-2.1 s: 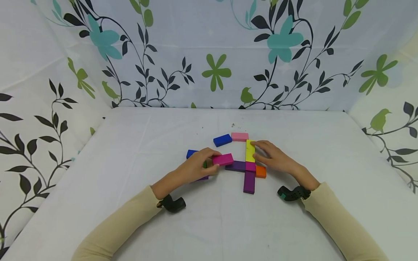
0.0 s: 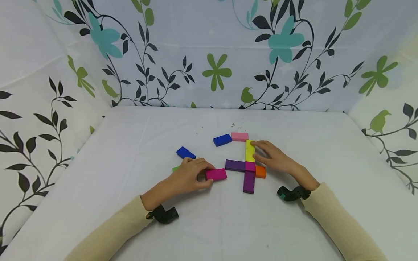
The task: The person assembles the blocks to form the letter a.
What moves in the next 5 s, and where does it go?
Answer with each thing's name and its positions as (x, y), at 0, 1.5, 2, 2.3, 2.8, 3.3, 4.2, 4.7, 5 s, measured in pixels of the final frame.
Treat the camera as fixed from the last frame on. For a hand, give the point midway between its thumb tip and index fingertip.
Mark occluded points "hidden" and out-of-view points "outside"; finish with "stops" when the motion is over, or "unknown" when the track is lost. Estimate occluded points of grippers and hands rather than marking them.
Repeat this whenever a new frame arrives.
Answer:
left hand: (210, 175) (209, 172) (209, 172) (208, 172) (208, 171) (201, 166) stops

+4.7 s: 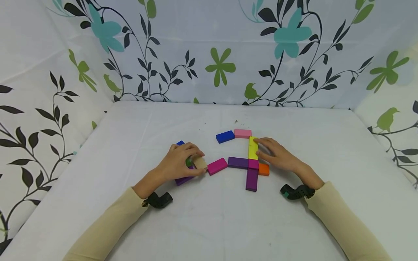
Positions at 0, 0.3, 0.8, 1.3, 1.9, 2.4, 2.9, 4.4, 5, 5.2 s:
natural wood block: (200, 164) (201, 165) (206, 170) (208, 177) (208, 188) stops
left hand: (201, 165) (202, 165) (206, 171) (208, 179) (209, 190) (206, 188) (205, 188) (200, 177) (192, 173) (189, 173)

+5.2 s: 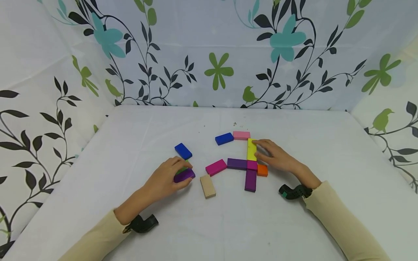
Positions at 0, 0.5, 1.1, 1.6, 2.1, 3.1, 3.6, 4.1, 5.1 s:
violet rectangular block: (185, 175) (185, 177) (185, 179) (186, 177) (188, 176) (202, 183) (213, 186) (223, 194) (226, 202)
left hand: (188, 174) (186, 177) (185, 180) (186, 179) (189, 178) (202, 183) (215, 187) (225, 196) (226, 202)

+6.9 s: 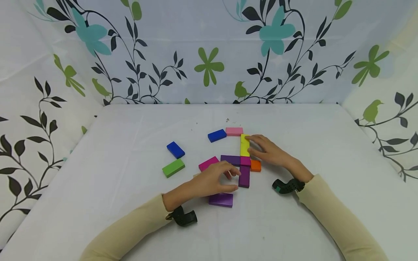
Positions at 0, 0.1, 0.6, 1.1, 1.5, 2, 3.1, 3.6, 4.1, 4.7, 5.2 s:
left hand: (235, 182) (235, 182) (237, 180) (241, 179) (241, 181) (235, 183) (205, 172) (190, 169) (184, 167) (178, 166) (174, 167)

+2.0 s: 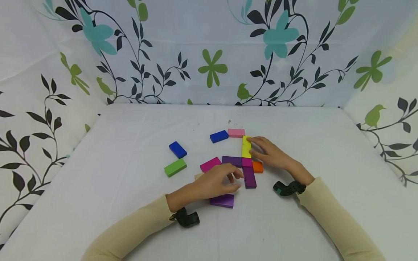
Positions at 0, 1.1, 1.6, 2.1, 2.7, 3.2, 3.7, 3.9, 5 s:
green rectangular block: (175, 167) (175, 167) (175, 167) (175, 167) (175, 167) (175, 167) (176, 168) (177, 167) (190, 169)
left hand: (237, 183) (208, 171) (193, 168) (187, 166) (180, 166) (177, 166) (176, 167) (177, 167) (191, 169)

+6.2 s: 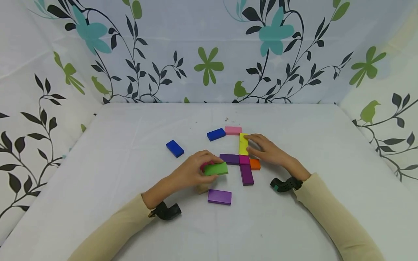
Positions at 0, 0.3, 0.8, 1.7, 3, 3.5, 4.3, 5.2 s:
green rectangular block: (216, 170) (222, 173) (232, 177) (245, 190) (244, 195) stops
left hand: (216, 170) (223, 173) (233, 178) (246, 190) (244, 193) (242, 177) (246, 171) (251, 165)

